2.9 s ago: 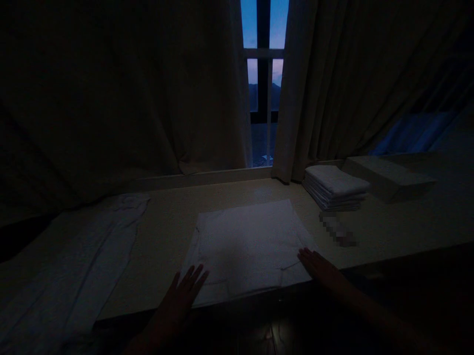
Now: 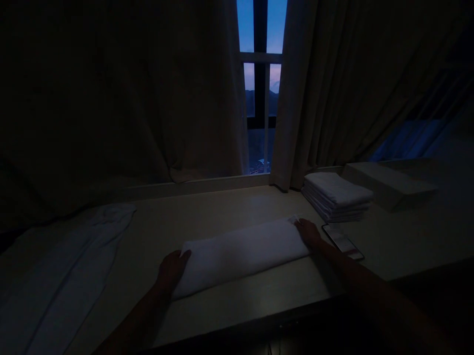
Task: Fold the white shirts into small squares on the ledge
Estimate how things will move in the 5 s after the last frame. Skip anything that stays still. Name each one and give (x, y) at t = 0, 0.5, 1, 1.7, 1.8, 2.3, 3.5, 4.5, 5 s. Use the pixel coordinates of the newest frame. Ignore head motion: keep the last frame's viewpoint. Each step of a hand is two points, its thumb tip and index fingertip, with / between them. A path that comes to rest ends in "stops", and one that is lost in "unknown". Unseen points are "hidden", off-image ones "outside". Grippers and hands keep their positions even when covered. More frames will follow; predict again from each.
left hand: (190, 250)/(185, 256) (189, 251)/(183, 258) (186, 260)/(182, 262) (212, 254)/(205, 244) (232, 255)/(228, 244) (254, 264)/(245, 244) (203, 262)/(191, 254) unknown
right hand: (296, 222)/(298, 227) (297, 223)/(300, 225) (301, 228)/(303, 232) (285, 227)/(290, 223) (276, 233)/(278, 225) (262, 249)/(264, 233) (271, 242)/(273, 228) unknown

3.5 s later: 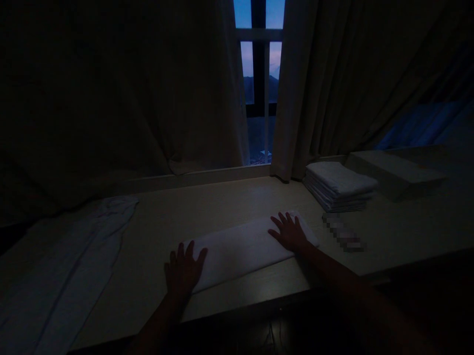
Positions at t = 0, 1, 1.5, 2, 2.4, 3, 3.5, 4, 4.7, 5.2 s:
white shirt: (241, 250) hidden hidden (245, 250) (245, 259) (245, 259) (243, 263) stops

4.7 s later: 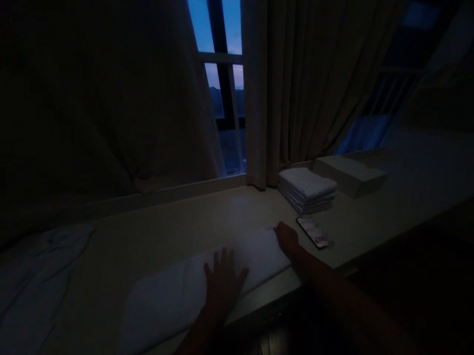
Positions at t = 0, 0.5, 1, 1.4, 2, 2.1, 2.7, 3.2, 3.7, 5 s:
white shirt: (209, 284) (218, 278) stops
right hand: (277, 227)/(279, 229) (247, 269)/(246, 250) (260, 250)/(262, 233) (246, 259)/(248, 242) (264, 256)/(264, 240) (266, 253)/(266, 238) (245, 261)/(244, 246) (243, 265)/(244, 247) (230, 269)/(234, 250) (236, 249)/(236, 236)

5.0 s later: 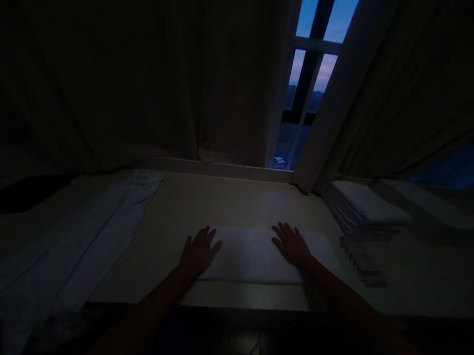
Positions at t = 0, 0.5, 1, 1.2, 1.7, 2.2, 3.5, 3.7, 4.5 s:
left hand: (220, 245)/(215, 233) (219, 243)/(213, 229) (264, 261)/(264, 242) (268, 266)/(269, 245) (259, 266)/(266, 246) unknown
right hand: (274, 240)/(274, 228) (275, 240)/(274, 228) (276, 241)/(275, 227) (277, 240)/(276, 227) (253, 272)/(253, 248) (305, 263)/(300, 243) (289, 250)/(288, 234) unknown

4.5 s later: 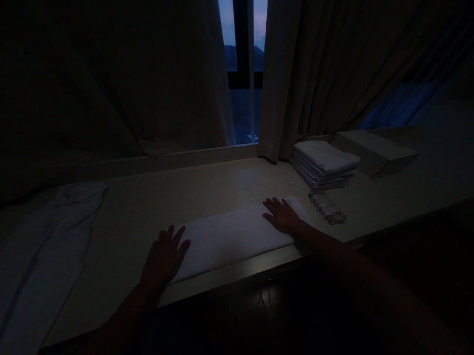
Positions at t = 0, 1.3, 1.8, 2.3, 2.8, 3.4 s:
left hand: (185, 245)/(183, 229) (185, 245)/(181, 230) (177, 250)/(174, 235) (203, 242)/(201, 225) (251, 240)/(246, 221) (246, 242)/(242, 224)

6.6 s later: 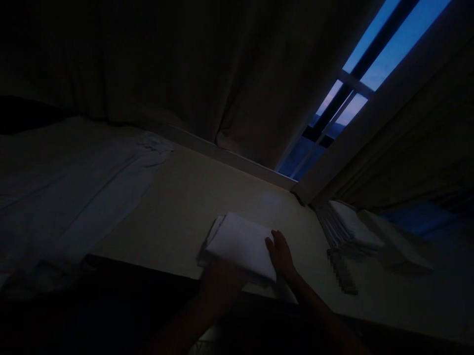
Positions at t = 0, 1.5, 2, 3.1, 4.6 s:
left hand: (248, 275)/(246, 266) (229, 227)/(220, 233) (222, 226)/(220, 232) (242, 246)/(230, 226) (245, 245)/(230, 224)
right hand: (269, 239)/(273, 231) (271, 283)/(281, 260) (255, 241)/(263, 230) (245, 237)/(256, 225) (256, 237)/(267, 225)

